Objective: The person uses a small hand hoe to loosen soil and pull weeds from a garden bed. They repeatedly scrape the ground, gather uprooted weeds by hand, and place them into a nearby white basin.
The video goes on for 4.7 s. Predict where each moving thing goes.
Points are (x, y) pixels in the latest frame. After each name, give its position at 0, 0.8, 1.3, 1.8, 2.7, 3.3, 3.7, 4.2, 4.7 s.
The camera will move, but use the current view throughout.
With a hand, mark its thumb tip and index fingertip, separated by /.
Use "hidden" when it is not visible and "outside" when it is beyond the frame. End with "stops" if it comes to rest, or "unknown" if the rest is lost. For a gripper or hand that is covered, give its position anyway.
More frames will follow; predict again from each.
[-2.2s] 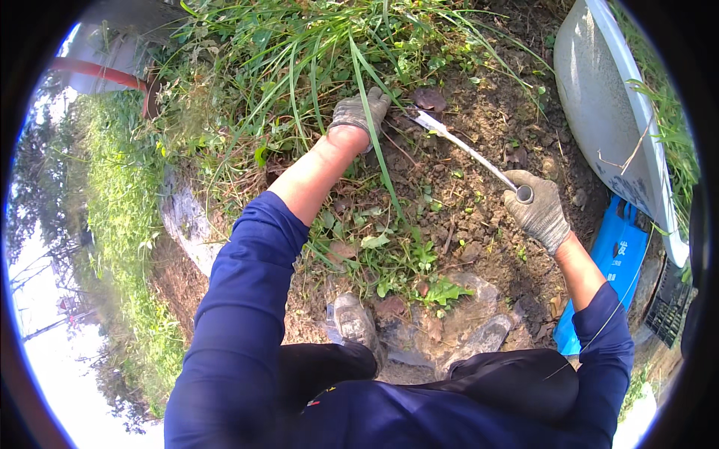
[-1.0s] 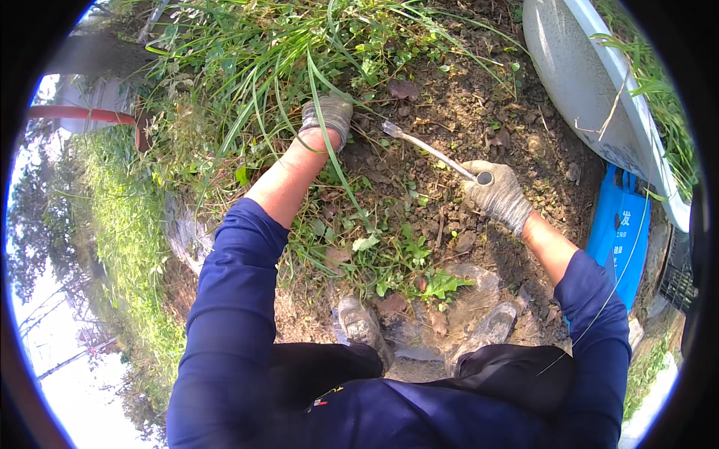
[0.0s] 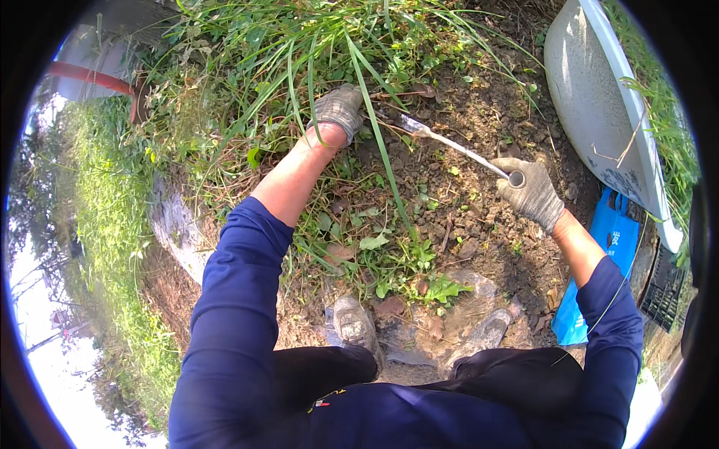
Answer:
small metal hand hoe: (455, 146) (416, 158) (436, 198) (389, 175) (436, 212) (418, 206) (418, 208) (400, 197) (421, 213)
clump of leafy weeds: (351, 108) (323, 115) (271, 160) (303, 159) (318, 204) (317, 207) (320, 213) (316, 222) (338, 187)
left hand: (359, 113)/(362, 93) (334, 111)/(328, 90) (270, 150)/(271, 138) (313, 152)/(325, 129) (321, 211)/(326, 193) (322, 206)/(324, 191) (321, 213)/(326, 196) (319, 221)/(323, 200) (341, 179)/(357, 152)
right hand: (488, 173)/(480, 158) (449, 198)/(445, 186) (473, 269)/(476, 244) (419, 225)/(420, 204) (486, 264)/(481, 243) (458, 252)/(452, 232) (455, 246)/(450, 226) (424, 228)/(418, 204) (459, 276)/(458, 247)

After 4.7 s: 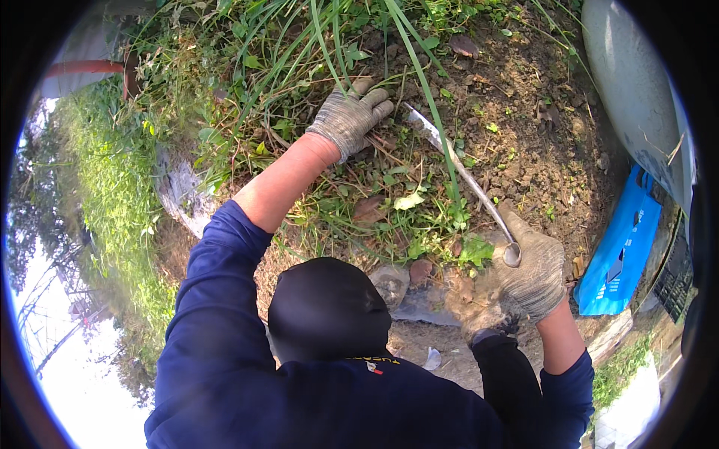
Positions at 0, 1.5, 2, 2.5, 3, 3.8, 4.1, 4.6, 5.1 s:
small metal hand hoe: (463, 173) (469, 175) (441, 184) (487, 200) (458, 201) (470, 166) (477, 192) (455, 149) (425, 156)
clump of leafy weeds: (365, 140) (356, 166) (362, 169) (384, 184) (382, 178) (397, 165) (397, 171) (335, 145) (359, 137)
left hand: (367, 132)/(385, 103) (355, 170)/(367, 141) (367, 173)/(375, 135) (381, 187)/(398, 169) (370, 184)/(388, 159) (390, 150)/(389, 135) (390, 171)/(396, 155) (328, 148)/(328, 117) (348, 138)/(353, 121)
right hand: (502, 244)/(501, 212) (517, 239)/(514, 212) (474, 235)/(471, 210) (539, 269)/(537, 240) (506, 246)/(499, 223) (523, 196)/(506, 175) (526, 223)/(513, 205) (536, 196)/(520, 169) (477, 194)/(467, 172)

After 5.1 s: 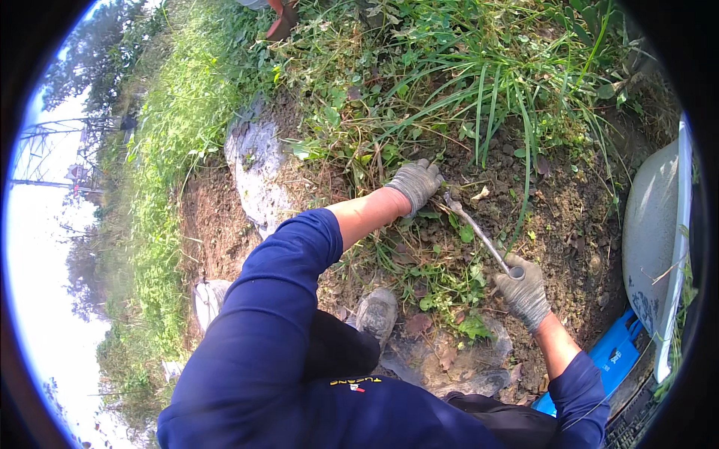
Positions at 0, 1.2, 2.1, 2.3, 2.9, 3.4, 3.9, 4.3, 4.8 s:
small metal hand hoe: (477, 230) (407, 211) (447, 75) (479, 212) (498, 226) (499, 260) (438, 177) (457, 212) (476, 241)
clump of leafy weeds: (431, 193) (391, 198) hidden hidden hidden hidden hidden hidden hidden
left hand: (424, 189)/(434, 178) (385, 183)/(394, 186) (317, 64)/(306, 53) (389, 145)/(383, 136) (458, 245)/(478, 227) (427, 188)/(430, 169) (395, 149)/(388, 126) (401, 175)/(396, 141) (395, 171)/(387, 146)
right hand: (502, 275)/(500, 257) (406, 269)/(414, 240) (488, 179)/(501, 134) (520, 278)/(524, 251) (520, 283)/(523, 260) (531, 313)/(534, 290) (460, 216)/(460, 197) (487, 264)/(486, 242) (495, 301)/(501, 279)

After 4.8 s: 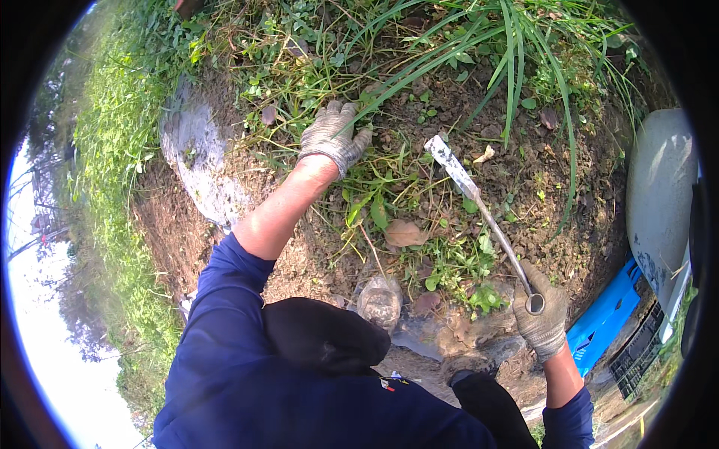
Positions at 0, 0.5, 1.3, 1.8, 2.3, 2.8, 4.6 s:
small metal hand hoe: (485, 213) (445, 201) (443, 170) (460, 171) (452, 139) (438, 121) (444, 152)
left hand: (370, 135)/(354, 104) (381, 108)/(362, 94) (400, 106)/(384, 106) (404, 135)/(394, 117) (397, 126)/(402, 104) (373, 66)/(405, 33) (384, 23)/(378, 15)
right hand: (515, 284)/(517, 256) (464, 257)/(467, 231) (471, 221)/(475, 191) (485, 230)/(490, 205) (465, 182)/(469, 157) (460, 170)/(460, 145) (473, 206)/(479, 176)

